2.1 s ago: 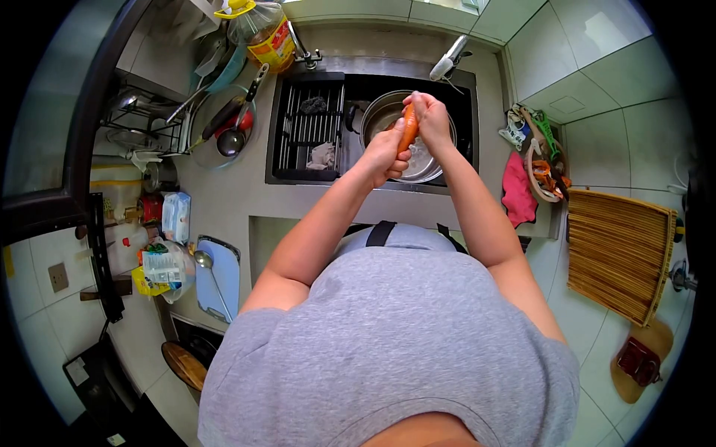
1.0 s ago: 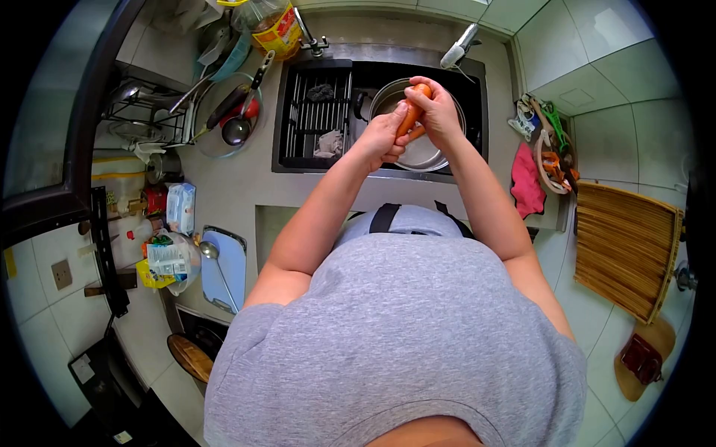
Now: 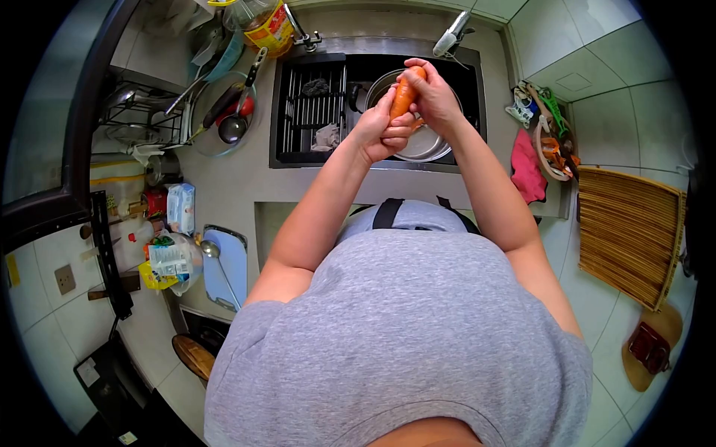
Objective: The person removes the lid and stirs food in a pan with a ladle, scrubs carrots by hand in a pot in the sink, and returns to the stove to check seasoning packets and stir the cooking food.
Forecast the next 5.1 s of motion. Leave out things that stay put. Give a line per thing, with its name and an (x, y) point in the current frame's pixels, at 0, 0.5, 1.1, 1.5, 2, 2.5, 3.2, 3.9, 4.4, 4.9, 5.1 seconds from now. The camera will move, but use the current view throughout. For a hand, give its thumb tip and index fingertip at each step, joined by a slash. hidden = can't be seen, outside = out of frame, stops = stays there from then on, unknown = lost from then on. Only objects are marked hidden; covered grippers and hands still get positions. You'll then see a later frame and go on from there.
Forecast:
thick orange carrot: (404, 95) (401, 91) (394, 87) (393, 88) (397, 93) (398, 98) (400, 104) (402, 106) (388, 115) (393, 103) (395, 106)
left hand: (392, 88)/(411, 111) (391, 89)/(406, 110) (387, 85)/(392, 105) (379, 77)/(399, 103) (386, 83)/(398, 111) (391, 87)/(398, 119) (391, 92)/(400, 124) (393, 96)/(401, 127) (389, 107)/(398, 121) (392, 110)/(388, 106) (393, 117)/(388, 115)
right hand: (411, 69)/(405, 66) (406, 75)/(403, 65) (420, 59)/(399, 54) (409, 67)/(395, 57) (413, 72)/(401, 67) (416, 84)/(406, 76) (425, 86)/(411, 79) (428, 91)/(412, 83) (430, 118)/(423, 120) (425, 133)/(423, 132) (427, 131)/(429, 133)

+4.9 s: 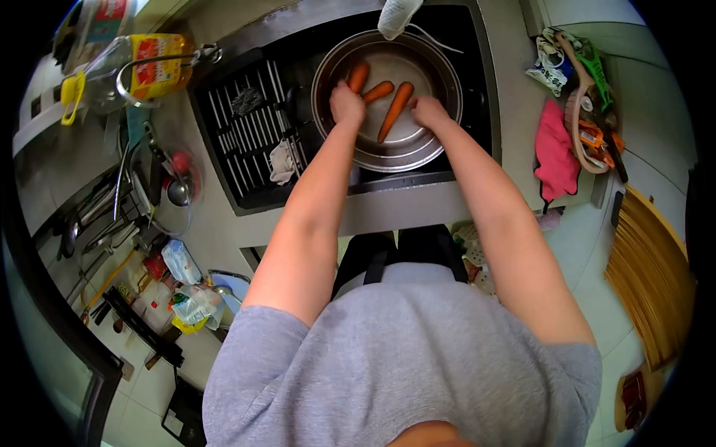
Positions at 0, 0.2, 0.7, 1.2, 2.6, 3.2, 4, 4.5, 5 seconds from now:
thick orange carrot: (356, 82) (361, 79) (400, 103) (360, 127) (354, 141) (344, 178) (363, 198) (394, 153) (392, 141)
left hand: (357, 93)/(350, 87) (362, 95)/(355, 93) (407, 120)/(395, 111) (333, 122)/(329, 110) (307, 91)/(324, 82) (284, 107)/(307, 129) (265, 106)/(284, 160) (385, 202)/(388, 175) (404, 164)/(378, 154)
right hand: (410, 112)/(408, 108) (414, 103)/(417, 104) (393, 77)/(393, 78) (402, 108)/(369, 108) (367, 188)/(382, 164) (358, 229)/(355, 202) (377, 201)/(364, 198) (415, 71)/(418, 86) (412, 73)/(407, 106)

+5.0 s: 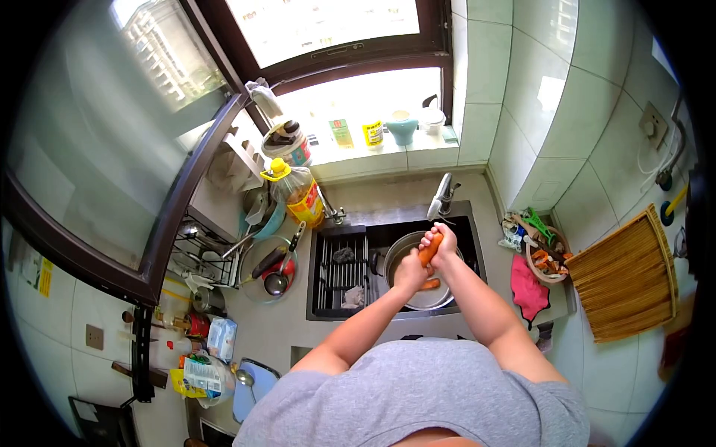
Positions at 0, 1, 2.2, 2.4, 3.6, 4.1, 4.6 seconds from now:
thick orange carrot: (428, 250) (414, 246) (407, 258) (408, 259) (408, 259) (410, 253) (413, 256)
left hand: (432, 266)/(422, 261) (404, 246)/(414, 261) (403, 259)/(409, 269) (404, 260)/(410, 270) (400, 254)/(414, 268) stops
right hand: (436, 222)/(434, 232) (406, 249)/(420, 223) (415, 250)/(409, 234) (416, 246)/(410, 233) (414, 242)/(410, 234) (415, 256)/(412, 230) (418, 254)/(416, 234)

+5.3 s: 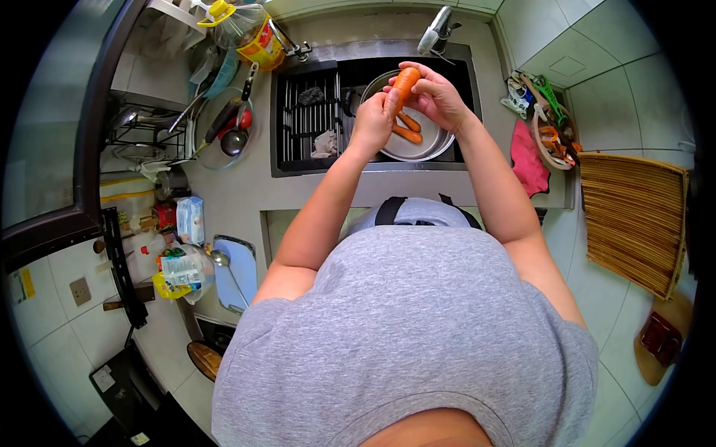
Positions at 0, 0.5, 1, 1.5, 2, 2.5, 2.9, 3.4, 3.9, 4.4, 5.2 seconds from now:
thick orange carrot: (401, 89) (403, 93) (402, 96) (402, 99) (403, 96) (403, 98) (406, 96) (379, 107) (380, 113) (387, 112) (416, 94)
left hand: (395, 91)/(397, 110) (402, 97)/(395, 105) (408, 109)/(389, 100) (409, 114)/(389, 101) (408, 112)/(391, 100) (407, 113)/(392, 100) (399, 111)/(394, 96) (387, 118)/(375, 119) (386, 126)/(373, 117) (393, 137)/(388, 128) (413, 111)/(403, 105)
right hand: (414, 82)/(401, 69) (417, 83)/(407, 70) (410, 90)/(407, 82) (408, 95)/(407, 83) (408, 99)/(409, 80) (410, 100)/(411, 82) (407, 93)/(409, 79) (426, 99)/(419, 101) (417, 134)/(422, 131) (419, 132)/(426, 127) (431, 73)/(424, 72)

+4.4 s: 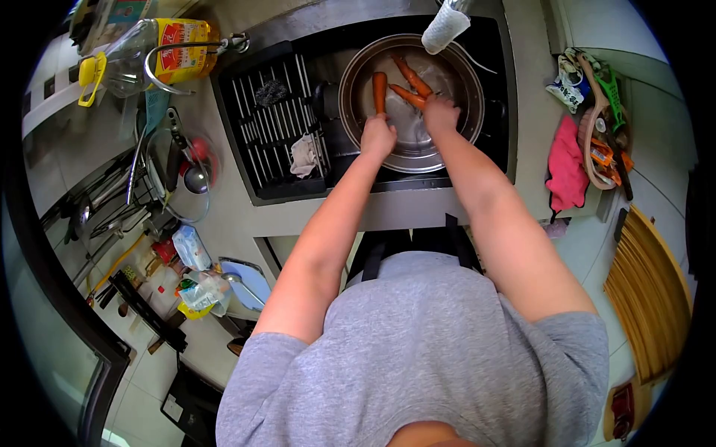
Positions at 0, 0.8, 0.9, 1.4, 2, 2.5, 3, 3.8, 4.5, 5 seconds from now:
thick orange carrot: (379, 94) (422, 108) (412, 111) (400, 130) (395, 137) (415, 163) (412, 160) (405, 166) (411, 173) (399, 178)
left hand: (392, 131)/(384, 115) (418, 135)/(402, 121) (418, 143)/(402, 131) (418, 166)/(405, 166) (396, 175)/(380, 161) (402, 183)/(419, 205) (397, 193)/(401, 192) (401, 206)/(381, 195) (406, 217)/(393, 204) (370, 193)/(389, 202)
right hand: (427, 112)/(437, 102) (448, 69)/(434, 68) (443, 72)/(426, 71) (406, 83)/(406, 80) (398, 103)/(394, 92) (434, 104)/(421, 99) (426, 105)/(406, 106) (397, 139)/(410, 107) (424, 115)/(417, 111) (409, 123)/(416, 105)

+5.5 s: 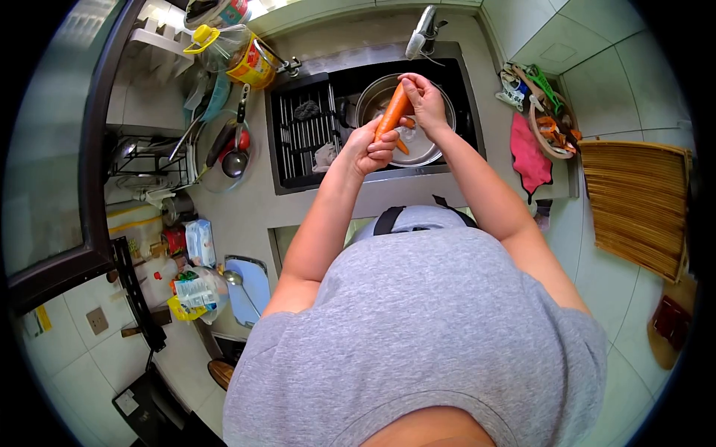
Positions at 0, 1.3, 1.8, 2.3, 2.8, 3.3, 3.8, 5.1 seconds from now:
thick orange carrot: (393, 111) (405, 123) hidden hidden hidden hidden hidden hidden
smaller orange carrot: (406, 122) (419, 112) (416, 102) (425, 88) (404, 102) (405, 98) (391, 100) (399, 118)
left hand: (383, 115)/(401, 121) (394, 135)/(392, 135) (404, 120)/(401, 101) (428, 111)/(423, 110) (416, 125)/(412, 122) (399, 106)/(405, 122) (384, 103)/(395, 119) (390, 119)/(389, 144)
right hand: (402, 84)/(400, 79) (423, 128)/(427, 119) (419, 109)/(419, 100) (433, 68)/(424, 76) (402, 79)/(401, 84) (412, 70)/(405, 83) (385, 82)/(388, 76) (408, 90)/(398, 102)

